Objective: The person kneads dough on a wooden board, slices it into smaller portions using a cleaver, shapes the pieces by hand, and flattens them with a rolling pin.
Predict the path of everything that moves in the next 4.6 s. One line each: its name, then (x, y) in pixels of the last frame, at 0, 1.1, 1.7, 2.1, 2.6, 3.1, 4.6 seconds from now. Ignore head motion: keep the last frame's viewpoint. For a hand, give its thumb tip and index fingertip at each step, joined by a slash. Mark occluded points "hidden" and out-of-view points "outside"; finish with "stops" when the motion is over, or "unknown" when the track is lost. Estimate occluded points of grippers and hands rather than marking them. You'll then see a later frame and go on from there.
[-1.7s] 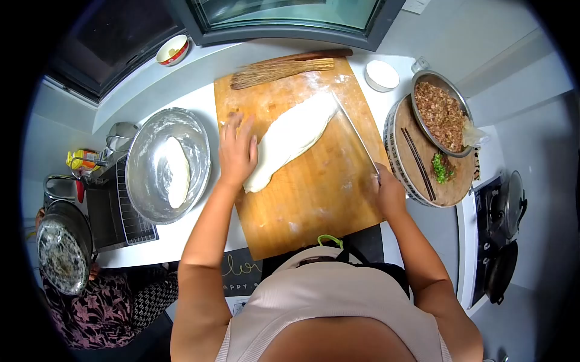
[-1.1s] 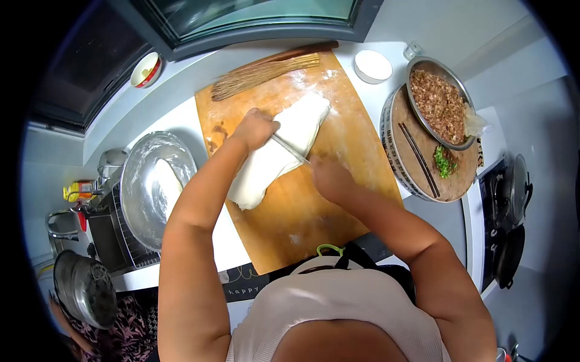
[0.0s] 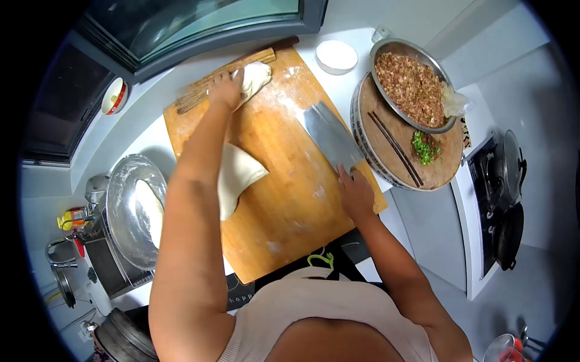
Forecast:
cleaver with red handle: (336, 146) (322, 142) stops
tapered piece of white dough: (236, 177) (235, 171) (233, 174) (220, 178) (225, 195) (255, 180) (254, 195)
thick piece of white dough: (251, 81) (240, 93) stops
left hand: (242, 91)/(240, 68) (237, 197)/(208, 176) (250, 190)/(221, 155) (221, 166)/(213, 156) (213, 183)/(221, 177) (246, 174)/(217, 166) (263, 192)/(231, 154)
right hand: (343, 182)/(340, 165) (281, 86)/(277, 87) (331, 50)/(332, 52) (262, 142)/(256, 127) (250, 185)/(241, 160) (243, 141)/(240, 130) (244, 180)/(241, 167)

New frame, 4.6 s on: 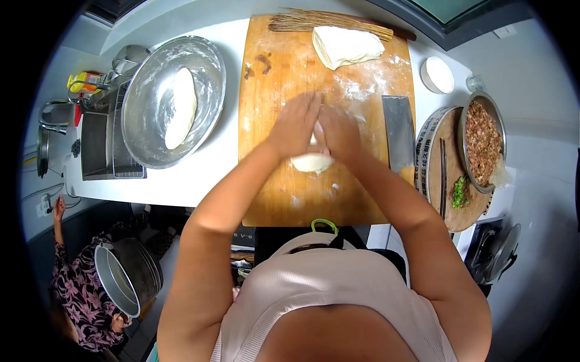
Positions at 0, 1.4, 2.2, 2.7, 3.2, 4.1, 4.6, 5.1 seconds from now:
tapered piece of white dough: (313, 148) (312, 163) (321, 117) (316, 139) (325, 103) (329, 142) (337, 98) (334, 152)
left hand: (326, 150)/(318, 97) (316, 205)/(307, 169) (319, 121)/(313, 89) (318, 149)/(317, 110) (326, 108)/(324, 76) (328, 178)/(326, 136) (338, 94)/(329, 60) (347, 170)/(358, 134)
right hand: (313, 128)/(316, 114) (310, 189)/(312, 167) (315, 91)/(321, 91) (313, 144)/(320, 117) (318, 114)/(329, 84) (328, 171)/(334, 140) (332, 79)/(338, 75) (367, 118)/(371, 105)

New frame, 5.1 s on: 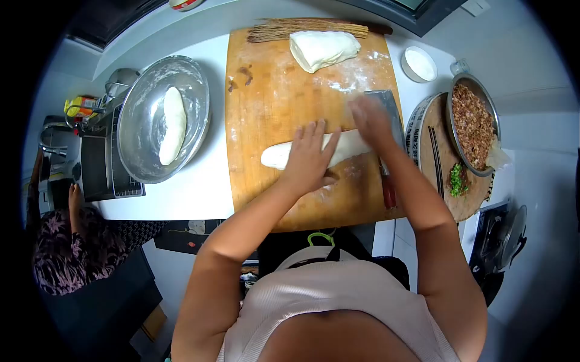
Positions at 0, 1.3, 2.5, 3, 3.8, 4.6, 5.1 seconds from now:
tapered piece of white dough: (317, 150) (255, 138) (292, 142) (294, 130) (298, 149) (302, 156) (294, 131)
left hand: (333, 168)/(338, 129) (254, 123)/(251, 125) (305, 194)/(299, 158) (309, 197)/(310, 170) (285, 144)/(279, 113) (301, 178)/(280, 142) (296, 132)/(284, 94)
right hand: (348, 113)/(351, 101) (334, 97)/(328, 79) (274, 103)/(284, 90) (274, 88)/(284, 86) (276, 126)/(275, 106) (298, 170)/(298, 150) (288, 118)/(293, 94)

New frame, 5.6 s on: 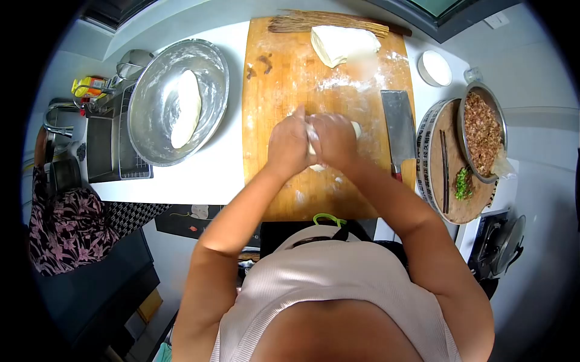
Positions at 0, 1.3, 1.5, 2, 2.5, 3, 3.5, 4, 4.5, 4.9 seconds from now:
tapered piece of white dough: (322, 140) (329, 145) (325, 124) (321, 122) (325, 142) (314, 147) (145, 111) (164, 108) stops
thick piece of white dough: (343, 44) (343, 44) (343, 44) (343, 44) (343, 44) (343, 44) (343, 44) (342, 45) (339, 58) (340, 80)
left hand: (317, 155)/(307, 116) (310, 156)/(307, 127) (309, 127)/(305, 100) (321, 155)/(310, 120) (305, 127)/(302, 113) (298, 131)/(314, 133) (112, 120)/(136, 105) (236, 144)/(217, 116) (289, 111)/(269, 87) (334, 91)/(315, 72)
right hand: (308, 136)/(310, 122) (312, 160)/(312, 138) (307, 128)/(308, 104) (308, 112)/(312, 105) (341, 167)/(355, 151) (306, 157)/(317, 135) (281, 169)/(277, 158) (349, 59)/(360, 43) (349, 69)/(370, 68) (375, 99)/(380, 100)

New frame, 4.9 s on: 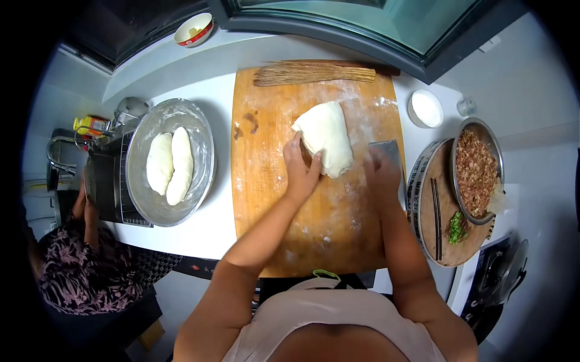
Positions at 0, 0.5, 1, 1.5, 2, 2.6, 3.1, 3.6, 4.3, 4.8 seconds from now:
thick piece of white dough: (325, 137) (291, 105) (296, 153) (304, 162) (301, 165) (253, 189) (271, 188) (313, 214) (311, 191) (303, 191)
left hand: (317, 154)/(298, 133) (293, 117)/(267, 101) (289, 150)/(274, 131) (326, 190)/(315, 146) (305, 174)/(301, 137) (237, 192)/(254, 181) (252, 193)/(268, 183) (323, 210)/(316, 182) (326, 162)/(322, 132) (285, 188)/(265, 177)
right hand: (359, 159)/(366, 157) (298, 119)/(312, 90) (305, 160)/(315, 147) (424, 107)/(425, 105) (431, 99)/(428, 94) (298, 204)/(294, 181) (307, 221)/(307, 196) (290, 194)/(288, 180) (293, 175)/(293, 150) (338, 209)/(341, 202)

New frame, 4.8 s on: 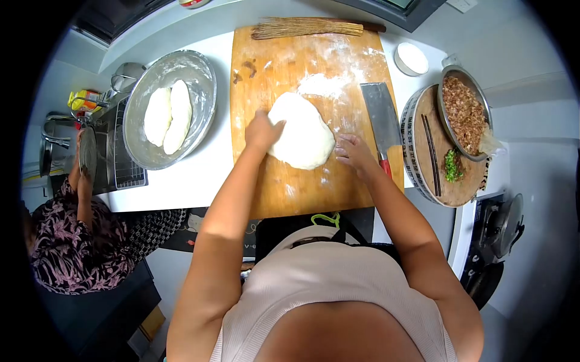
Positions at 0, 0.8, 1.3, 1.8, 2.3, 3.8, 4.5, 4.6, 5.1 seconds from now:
thick piece of white dough: (300, 131) (314, 134) (315, 123) (317, 117) (318, 144) (305, 90) (307, 105) (307, 116) (305, 83)
left hand: (284, 123)/(264, 114) (308, 128)/(307, 112) (292, 122)/(283, 106) (303, 111)/(304, 99) (330, 173)/(315, 132) (307, 109)/(301, 78) (315, 102)/(301, 71) (313, 129)/(303, 97) (308, 67)/(302, 45)
right hand: (337, 139)/(338, 136) (319, 136)/(318, 120) (291, 123)/(292, 95) (310, 88)/(316, 91) (320, 164)/(319, 137) (304, 109)/(307, 81) (307, 96)/(311, 83) (307, 125)/(309, 102) (302, 63)/(313, 47)

